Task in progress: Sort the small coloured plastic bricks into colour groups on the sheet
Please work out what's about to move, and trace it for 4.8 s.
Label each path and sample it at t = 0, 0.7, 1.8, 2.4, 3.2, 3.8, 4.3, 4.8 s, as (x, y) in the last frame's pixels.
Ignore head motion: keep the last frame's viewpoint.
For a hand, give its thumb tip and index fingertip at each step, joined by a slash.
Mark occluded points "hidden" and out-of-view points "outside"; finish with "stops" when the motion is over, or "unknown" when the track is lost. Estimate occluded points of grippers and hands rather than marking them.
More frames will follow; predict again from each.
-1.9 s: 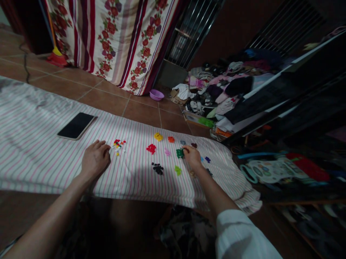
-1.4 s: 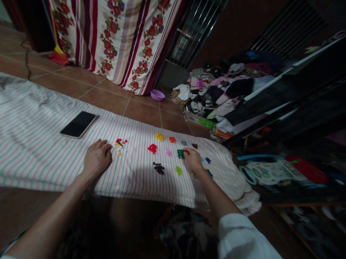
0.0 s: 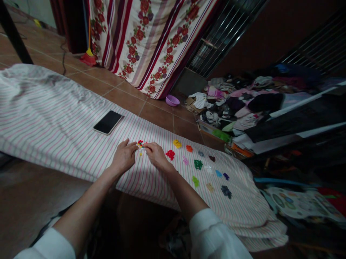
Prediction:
orange brick: (143, 145) (145, 145) (182, 149) (195, 149) (194, 147) (195, 148) hidden hidden
left hand: (133, 150)/(138, 148) (133, 149)/(137, 148) (131, 147)/(133, 148) (138, 146)/(134, 139) (138, 144)/(135, 139) (138, 144)/(135, 139) (135, 145)/(136, 140) (134, 147)/(136, 141)
right hand: (146, 149)/(141, 147) (145, 146)/(142, 144) (183, 150)/(181, 148) (196, 150)/(194, 149) (195, 147)/(193, 146) (197, 149)/(193, 147) (178, 141)/(174, 139) (146, 142)/(140, 140)

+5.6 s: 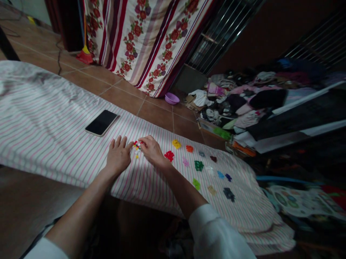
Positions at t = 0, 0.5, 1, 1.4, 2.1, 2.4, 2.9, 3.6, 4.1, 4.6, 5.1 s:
red brick: (137, 142) (165, 149) (170, 152) (172, 153) hidden hidden hidden hidden hidden hidden hidden
red brick: hidden hidden hidden hidden hidden (136, 143) (138, 141) (182, 161) (175, 156) (171, 154) hidden
left hand: (129, 150)/(133, 143) (129, 149)/(133, 142) (129, 149)/(132, 142) (128, 149)/(132, 143) (129, 150)/(133, 142) (128, 151)/(134, 143) (127, 149)/(132, 143) (130, 157)/(128, 145) (132, 162)/(129, 149) stops
right hand: (142, 144)/(137, 141) (168, 151)/(165, 146) (172, 154)/(169, 150) (175, 154)/(170, 151) (143, 145)/(136, 142) (138, 142)/(133, 142) (141, 142)/(138, 141) (184, 163)/(180, 160) (177, 159)/(174, 158) (173, 156)/(169, 157) (162, 154)/(156, 152)

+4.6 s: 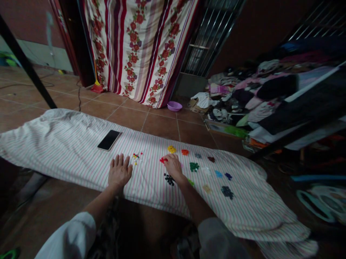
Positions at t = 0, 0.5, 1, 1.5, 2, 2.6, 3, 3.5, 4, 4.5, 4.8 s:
red brick: hidden hidden hidden (133, 153) (144, 152) (168, 160) (169, 162) (168, 161) (165, 160) hidden hidden
right hand: (166, 160)/(163, 161) (154, 159)/(150, 158) (135, 153)/(134, 154) (134, 154)/(133, 154) (144, 153)/(142, 152) (171, 162)/(168, 160) (171, 164)/(167, 161) (171, 164)/(166, 159) (167, 161)/(162, 158) (142, 158)/(139, 156) (137, 156)/(137, 156)

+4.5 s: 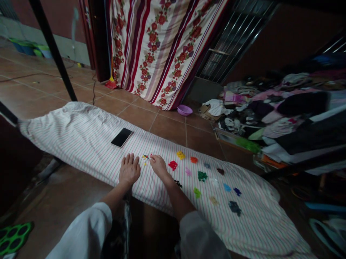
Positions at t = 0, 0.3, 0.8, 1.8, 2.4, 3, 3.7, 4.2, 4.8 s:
red brick: hidden (146, 156) (146, 156) (176, 163) (177, 165) hidden hidden hidden hidden
red brick: (151, 155) (151, 155) (151, 155) (151, 155) (151, 155) (151, 155) (150, 155) (156, 155) (175, 160)
right hand: (152, 160)/(149, 158) (147, 157)/(147, 157) (148, 157)/(147, 157) (177, 164)/(176, 164) (179, 166)/(176, 165) (169, 162)/(165, 160) (154, 159)/(148, 156) (158, 158)/(153, 157) (178, 160)/(174, 159)

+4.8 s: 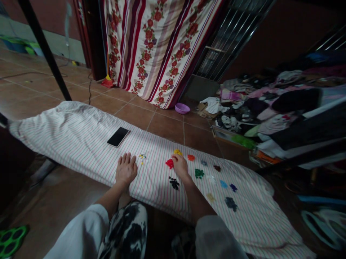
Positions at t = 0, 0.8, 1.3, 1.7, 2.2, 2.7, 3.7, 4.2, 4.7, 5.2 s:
white brick: hidden hidden hidden (147, 161) (151, 161) (203, 174) (211, 179) (211, 179) hidden hidden
right hand: (175, 158)/(171, 157) (176, 161)/(170, 159) (160, 159)/(156, 157) (149, 162)/(146, 160) (151, 165)/(149, 162) (203, 176)/(201, 173) (214, 182)/(211, 179) (212, 182)/(210, 181) (213, 179)/(210, 177) (161, 168)/(156, 166)

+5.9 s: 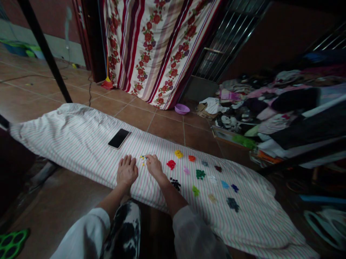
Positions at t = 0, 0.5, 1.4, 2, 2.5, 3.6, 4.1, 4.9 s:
dark green brick: (146, 157) (146, 160) (203, 179) (202, 179) hidden hidden hidden hidden
yellow brick: (144, 164) (144, 164) (144, 164) (144, 164) (144, 164) (144, 164) (145, 165) (176, 155)
right hand: (148, 160)/(145, 157) (149, 161)/(147, 160) (205, 182)/(204, 180) (203, 182)/(201, 179) unknown

